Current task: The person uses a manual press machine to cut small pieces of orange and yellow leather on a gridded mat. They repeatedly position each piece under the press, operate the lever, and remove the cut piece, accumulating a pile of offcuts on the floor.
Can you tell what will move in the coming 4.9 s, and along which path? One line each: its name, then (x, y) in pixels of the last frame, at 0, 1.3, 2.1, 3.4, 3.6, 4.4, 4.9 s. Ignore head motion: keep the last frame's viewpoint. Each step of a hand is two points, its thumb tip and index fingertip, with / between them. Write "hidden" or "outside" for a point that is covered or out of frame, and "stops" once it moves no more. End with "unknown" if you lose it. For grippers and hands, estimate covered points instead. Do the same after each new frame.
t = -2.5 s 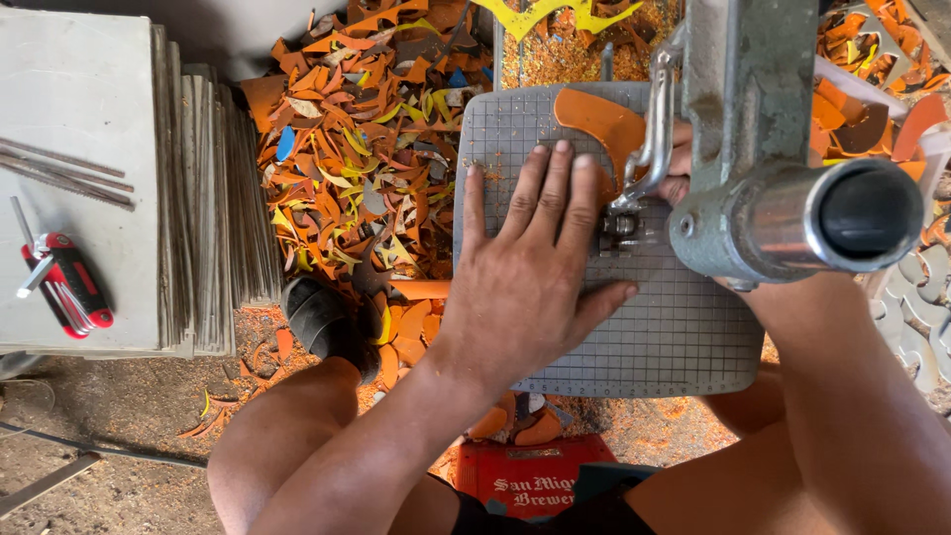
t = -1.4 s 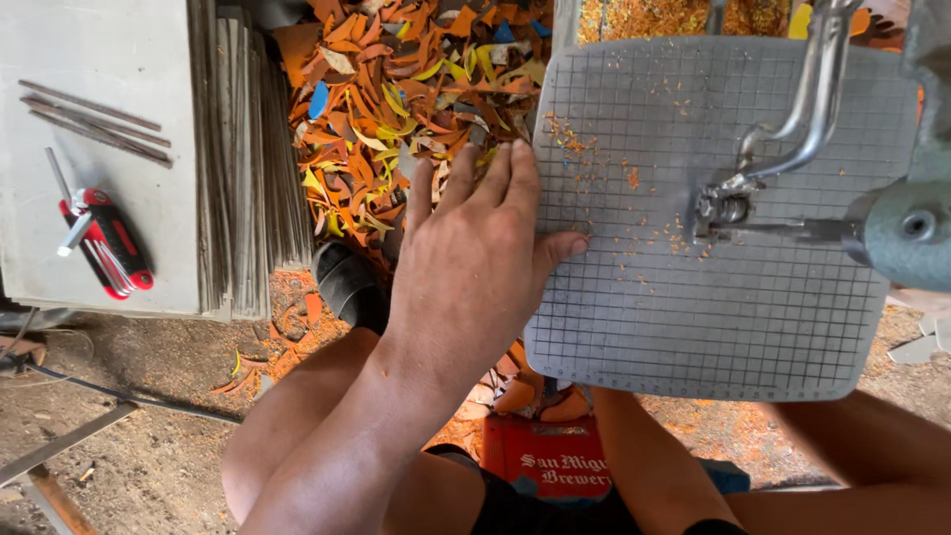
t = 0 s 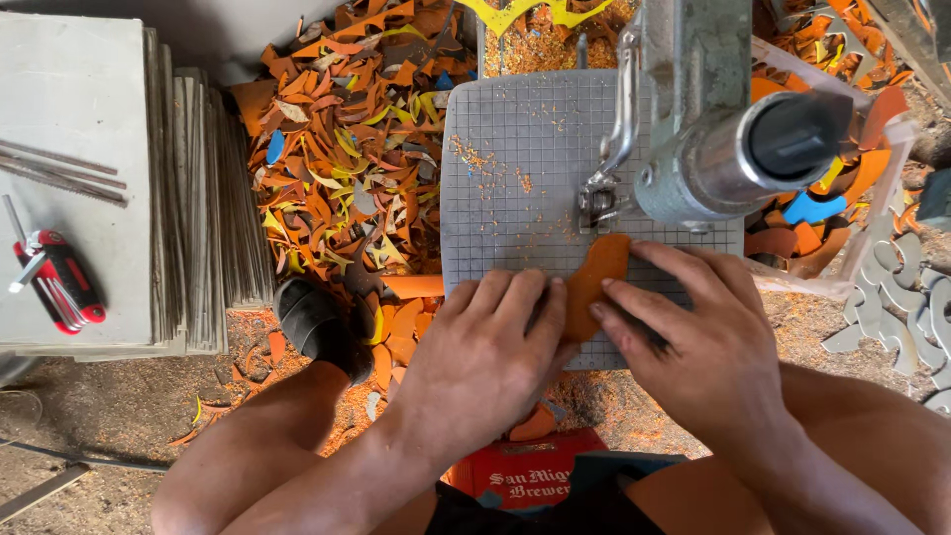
orange leather piece: (593, 282) (587, 260) (597, 253) (598, 228) (593, 214) (580, 162) (575, 153)
left hand: (569, 351)/(556, 288) (573, 316)/(552, 252) (607, 294)/(570, 238) (587, 318)/(571, 187) (591, 309)/(565, 182) (593, 269)/(553, 168) (593, 255)/(546, 160)
right hand: (602, 317)/(611, 286) (601, 283)/(605, 252) (614, 253)/(613, 228) (596, 275)/(615, 241) (601, 266)/(617, 232) (620, 225)/(643, 179) (643, 208)/(633, 182)

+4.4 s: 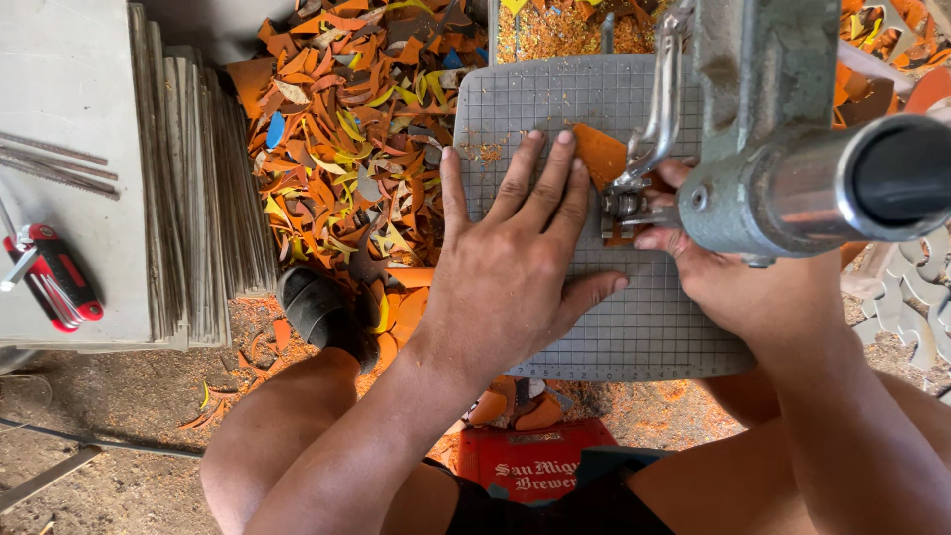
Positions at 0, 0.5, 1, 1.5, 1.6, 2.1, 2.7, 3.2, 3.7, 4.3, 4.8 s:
orange leather piece: (606, 163) (600, 152) (620, 81) hidden hidden hidden hidden hidden hidden hidden hidden
yellow leather piece: hidden hidden hidden hidden hidden hidden hidden (561, 469) (631, 328) (610, 298) (607, 270)
left hand: (618, 283)/(576, 171) (618, 268)/(569, 161) (618, 264)/(566, 139) (460, 130)/(413, 39) (452, 158)/(382, 76) (482, 247)/(423, 164) (478, 248)/(417, 166) (477, 257)/(417, 172) (478, 253)/(426, 171) (574, 367)/(573, 308) (573, 340)/(569, 278)
right hand: (647, 232)/(676, 183) (672, 212)/(664, 184) (681, 182)/(679, 141) (853, 138)/(869, 102) (858, 153)/(869, 122) (553, 306)/(552, 293) (549, 313)/(554, 304) (580, 468)/(571, 453) (663, 342)/(666, 311) (620, 328)/(632, 295) (610, 310)/(623, 274)

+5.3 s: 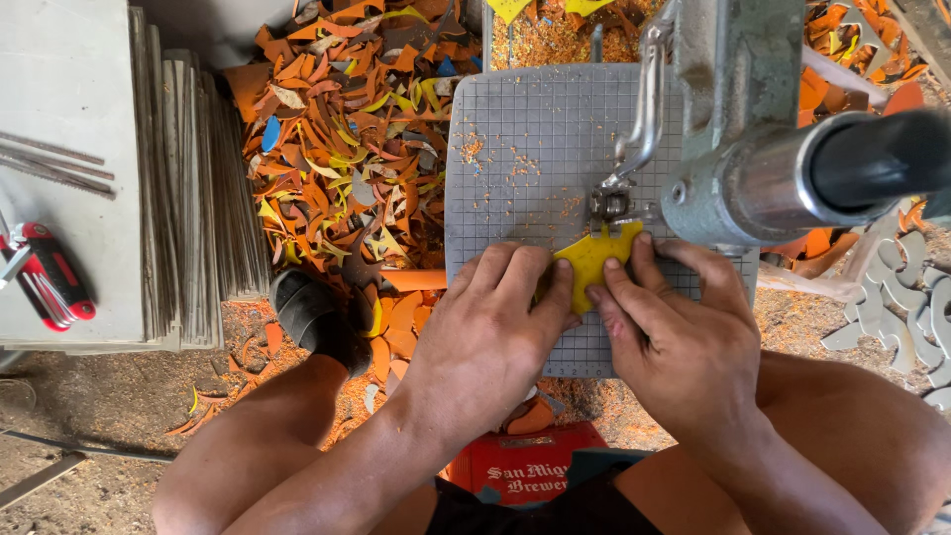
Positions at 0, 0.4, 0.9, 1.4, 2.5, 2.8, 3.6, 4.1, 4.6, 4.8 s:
yellow leather piece: (596, 260) (604, 255) (613, 256) (624, 256) (619, 235) (609, 219) (591, 159) (588, 146) (671, 108) hidden
left hand: (567, 322)/(561, 266) (595, 320)/(578, 264) (625, 308)/(596, 254) (628, 298)/(601, 247) (615, 317)/(583, 188) (613, 303)/(575, 182) (610, 275)/(563, 170) (607, 260)/(563, 158) (513, 165)/(498, 85) (472, 177)/(417, 85)
right hand: (598, 294)/(611, 261) (626, 289)/(625, 253) (648, 263)/(639, 242) (662, 254)/(638, 225) (619, 277)/(633, 246) (634, 255)/(636, 227) (664, 223)/(682, 161) (653, 215)/(659, 175) (747, 185)/(764, 151) (808, 186)/(823, 161)

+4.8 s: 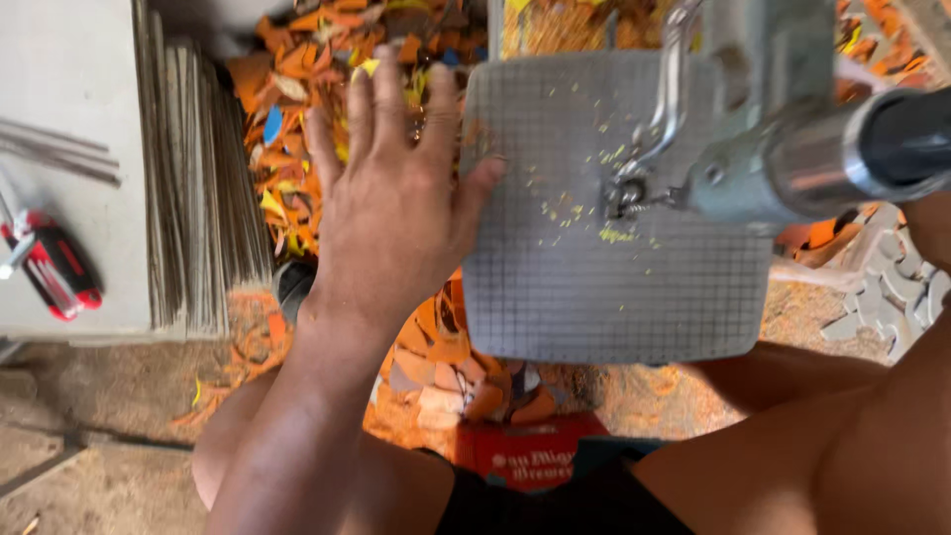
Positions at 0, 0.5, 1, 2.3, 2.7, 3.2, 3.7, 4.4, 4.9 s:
brown leather piece: hidden hidden hidden (631, 298) (624, 288) (619, 257) (616, 252) (628, 250) (643, 246)
left hand: (491, 163)/(437, 68) (506, 235)/(473, 129) (500, 237)/(471, 133) (547, 297)/(548, 260) (607, 374)/(594, 305) (568, 330)/(582, 271) (574, 320)/(582, 257) (631, 306)/(614, 254) (648, 290)/(623, 237)
right hand: (820, 175)/(835, 150) (533, 328)/(536, 311) (560, 338)/(567, 321) (637, 386)/(620, 365) (637, 332)/(649, 284) (614, 298)/(632, 261) (619, 293)/(627, 251) (662, 263)/(653, 236) (666, 242)/(658, 205)

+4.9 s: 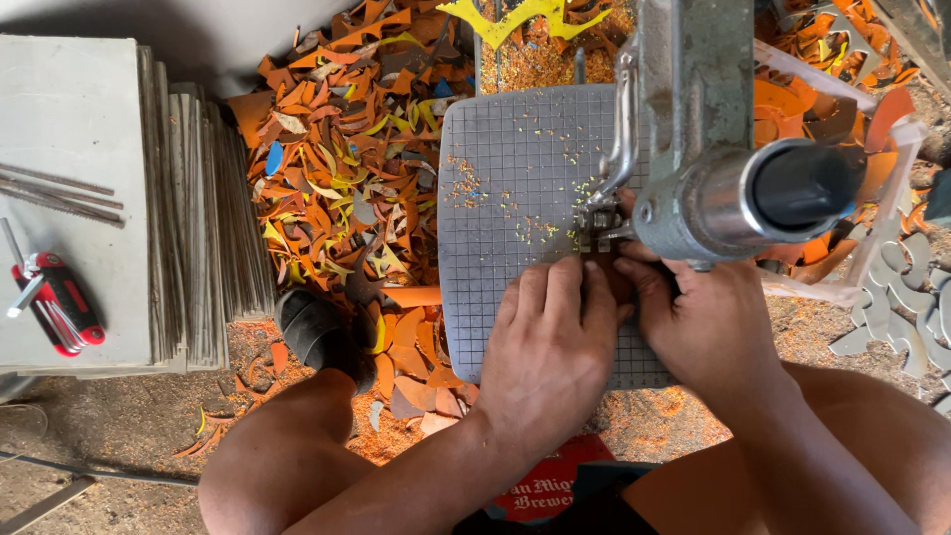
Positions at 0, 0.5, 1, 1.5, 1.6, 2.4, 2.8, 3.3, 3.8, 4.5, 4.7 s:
brown leather piece: (611, 273) (602, 276) (598, 247) (590, 222) (589, 217) (576, 171) (574, 166) (859, 166) hidden hidden hidden
yellow leather piece: hidden hidden hidden hidden hidden hidden hidden hidden hidden (495, 481) (589, 362)
left hand: (616, 317)/(590, 265) (554, 360)/(534, 236) (576, 326)/(565, 198) (590, 313)/(558, 194) (591, 306)/(558, 190) (581, 276)/(546, 178) (577, 272)/(537, 168) (488, 183)/(446, 98) (480, 249)/(423, 168) (464, 261)/(420, 186) (502, 337)/(499, 282)
right hand: (635, 268)/(624, 233) (592, 329)/(629, 278) (600, 293)/(623, 268) (613, 269)/(622, 242) (615, 265)/(621, 231) (643, 233)/(654, 187) (637, 216)/(635, 193) (774, 178)/(796, 156) (561, 291)/(573, 281) (520, 479)/(511, 473) (639, 422)/(584, 375)

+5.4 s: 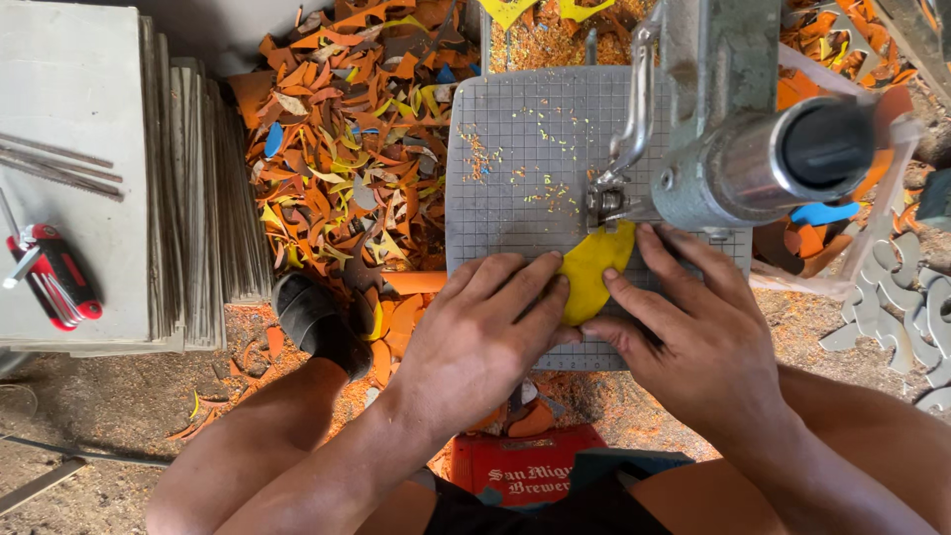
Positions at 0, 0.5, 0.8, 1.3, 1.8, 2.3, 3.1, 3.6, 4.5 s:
yellow leather piece: (594, 270) (590, 262) (592, 257) (599, 253) (607, 247) (617, 240) (612, 226) (606, 201) (591, 153)
left hand: (567, 339)/(558, 288) (570, 328)/(555, 281) (570, 324)/(558, 274) (595, 313)/(577, 268) (626, 300)/(595, 254) (635, 285)/(604, 242) (595, 301)/(582, 207) (596, 283)/(579, 190) (598, 256)/(568, 169)
right hand: (598, 334)/(615, 275) (587, 318)/(606, 265) (599, 310)/(605, 263) (619, 299)/(623, 254) (641, 274)/(638, 233) (650, 251)/(637, 186) (610, 272)/(631, 243) (623, 245)/(629, 218) (637, 217)/(643, 173)

